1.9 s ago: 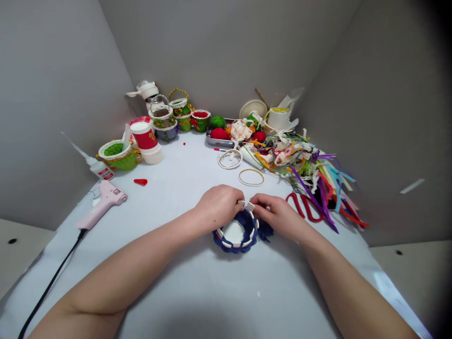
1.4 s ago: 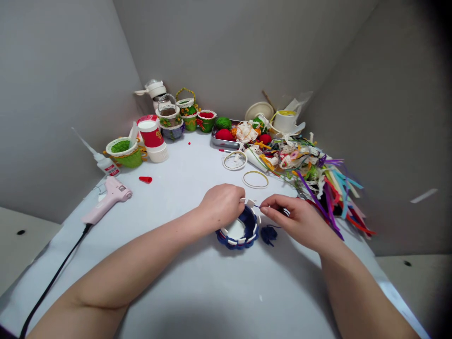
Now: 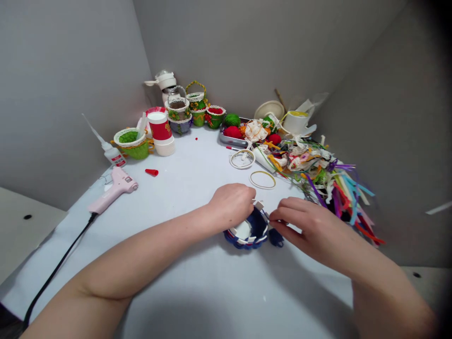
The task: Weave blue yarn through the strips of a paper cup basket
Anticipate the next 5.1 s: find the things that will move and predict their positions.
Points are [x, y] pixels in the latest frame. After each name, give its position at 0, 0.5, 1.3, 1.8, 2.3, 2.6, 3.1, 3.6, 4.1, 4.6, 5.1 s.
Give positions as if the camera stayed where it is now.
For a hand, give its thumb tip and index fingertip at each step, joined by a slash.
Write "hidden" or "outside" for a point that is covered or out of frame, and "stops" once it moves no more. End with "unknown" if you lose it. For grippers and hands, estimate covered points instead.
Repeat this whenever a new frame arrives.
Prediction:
left hand: [250, 202]/[246, 206] [251, 203]/[247, 206] [254, 214]/[255, 210] [259, 213]/[263, 202] [252, 207]/[252, 208] [263, 211]/[264, 210] [263, 208]/[261, 208] [263, 206]/[259, 207] [260, 209]/[259, 211] [242, 206]/[243, 209] [257, 209]/[254, 212]
right hand: [274, 223]/[272, 227] [281, 217]/[279, 222] [265, 213]/[259, 215] [266, 211]/[261, 214] [270, 211]/[267, 216] [271, 213]/[268, 218] [274, 212]/[273, 218] [282, 217]/[281, 223] [278, 222]/[278, 229] [267, 210]/[264, 215] [263, 212]/[259, 217]

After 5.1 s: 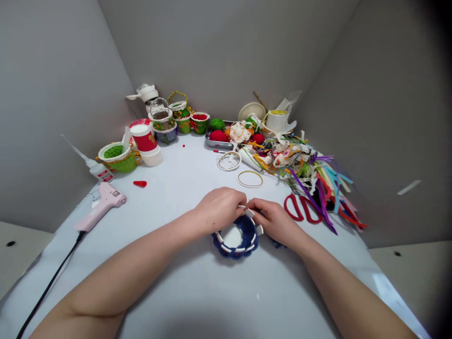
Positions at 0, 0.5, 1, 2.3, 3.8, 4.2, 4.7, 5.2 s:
blue yarn-woven paper cup basket: [236, 234] [235, 233] [235, 235] [236, 233] [233, 226] [208, 208] [196, 219] [186, 242]
small ball of blue yarn: [276, 243] [276, 243] [276, 243] [276, 243] [276, 243] [276, 243] [250, 203] [233, 175]
left hand: [242, 209]/[240, 212] [241, 208]/[242, 213] [240, 208]/[239, 212] [240, 207]/[239, 211] [237, 202]/[237, 205] [208, 186]/[207, 188] [198, 194]/[196, 197] [193, 208]/[193, 211]
right hand: [248, 211]/[246, 217] [258, 216]/[258, 222] [248, 212]/[248, 218] [272, 220]/[262, 223] [251, 206]/[246, 208] [268, 201]/[264, 201] [231, 134]/[228, 143] [249, 46]/[244, 64]

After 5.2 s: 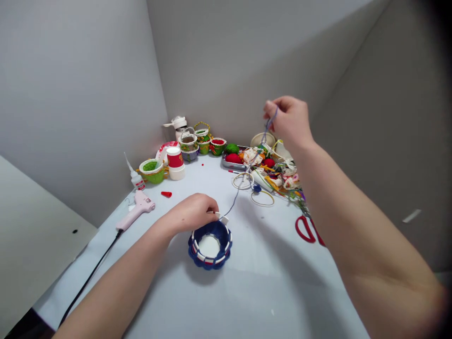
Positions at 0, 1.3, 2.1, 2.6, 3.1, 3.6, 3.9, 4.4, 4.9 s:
blue yarn-woven paper cup basket: [210, 245] [209, 244] [208, 244] [207, 244] [207, 245] [224, 230] [238, 229] [239, 232] [239, 235]
small ball of blue yarn: [256, 188] [230, 171] [207, 171] [207, 171] [217, 174] [220, 157] stops
left hand: [217, 215]/[216, 220] [214, 218]/[214, 221] [212, 219]/[213, 221] [213, 220]/[213, 222] [212, 221]/[214, 223] [223, 205]/[221, 210] [233, 206]/[231, 210] [236, 213]/[240, 207] [241, 210]/[239, 212]
right hand: [267, 103]/[262, 111] [228, 168]/[227, 172] [298, 8]/outside [288, 166]/[282, 162] [217, 179]/[214, 171] [238, 198]/[226, 200] [249, 206]/[244, 211] [249, 215]/[246, 216] [255, 212]/[254, 215]

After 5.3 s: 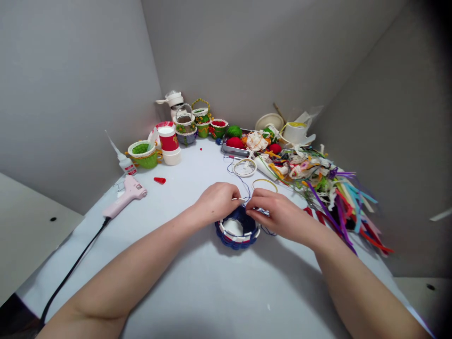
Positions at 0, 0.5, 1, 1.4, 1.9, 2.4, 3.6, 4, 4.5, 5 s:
blue yarn-woven paper cup basket: [237, 228] [237, 227] [239, 226] [240, 231] [241, 234] [241, 233] [241, 232] [242, 231] [243, 234] [246, 234]
left hand: [240, 201]/[239, 203] [240, 202]/[239, 204] [238, 203]/[239, 203] [239, 211]/[243, 204] [245, 210]/[247, 212] [249, 207]/[246, 211] [250, 206]/[244, 209] [250, 207]/[245, 210] [243, 210]/[245, 210] [244, 215]/[250, 208]
right hand: [250, 212]/[248, 215] [258, 205]/[258, 209] [255, 208]/[254, 212] [252, 210]/[250, 214] [248, 209]/[249, 214] [261, 211]/[259, 214] [269, 218]/[265, 221] [272, 216]/[268, 221] [264, 216]/[260, 220] [263, 214]/[255, 217]

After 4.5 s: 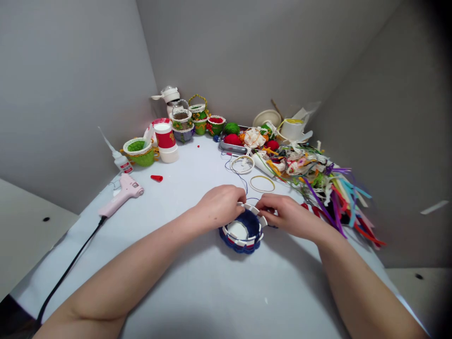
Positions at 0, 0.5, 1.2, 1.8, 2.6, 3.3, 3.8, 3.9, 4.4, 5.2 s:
blue yarn-woven paper cup basket: [241, 231] [244, 230] [241, 231] [242, 234] [243, 234] [244, 230] [244, 230] [245, 230] [247, 233] [251, 232]
left hand: [241, 206]/[243, 206] [242, 212]/[248, 204] [243, 209]/[246, 207] [251, 211]/[250, 212] [244, 207]/[246, 211] [249, 208]/[246, 211] [249, 209]/[246, 211] [249, 209]/[246, 211] [246, 211]/[248, 209] [248, 204]/[247, 208]
right hand: [262, 213]/[258, 216] [261, 211]/[252, 213] [256, 206]/[254, 210] [261, 211]/[260, 214] [252, 212]/[251, 216] [268, 212]/[271, 218] [267, 206]/[269, 213] [266, 211]/[267, 215] [268, 216]/[264, 219] [276, 202]/[274, 206]

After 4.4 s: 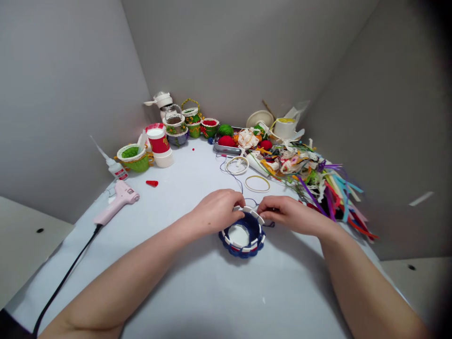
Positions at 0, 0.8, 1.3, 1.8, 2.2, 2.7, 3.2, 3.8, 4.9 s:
blue yarn-woven paper cup basket: [242, 234] [246, 232] [247, 230] [252, 229] [252, 231] [249, 231] [248, 231] [249, 231] [243, 231]
left hand: [240, 212]/[243, 210] [242, 205]/[241, 209] [236, 205]/[238, 207] [254, 204]/[254, 207] [255, 203]/[254, 207] [255, 204]/[254, 206] [257, 207]/[258, 209] [260, 208]/[261, 210] [242, 210]/[248, 208]
right hand: [262, 216]/[259, 219] [269, 201]/[267, 206] [259, 212]/[262, 214] [263, 210]/[260, 203] [262, 211]/[259, 206] [284, 214]/[270, 214] [272, 230]/[267, 232] [276, 239]/[264, 232] [258, 211]/[253, 214]

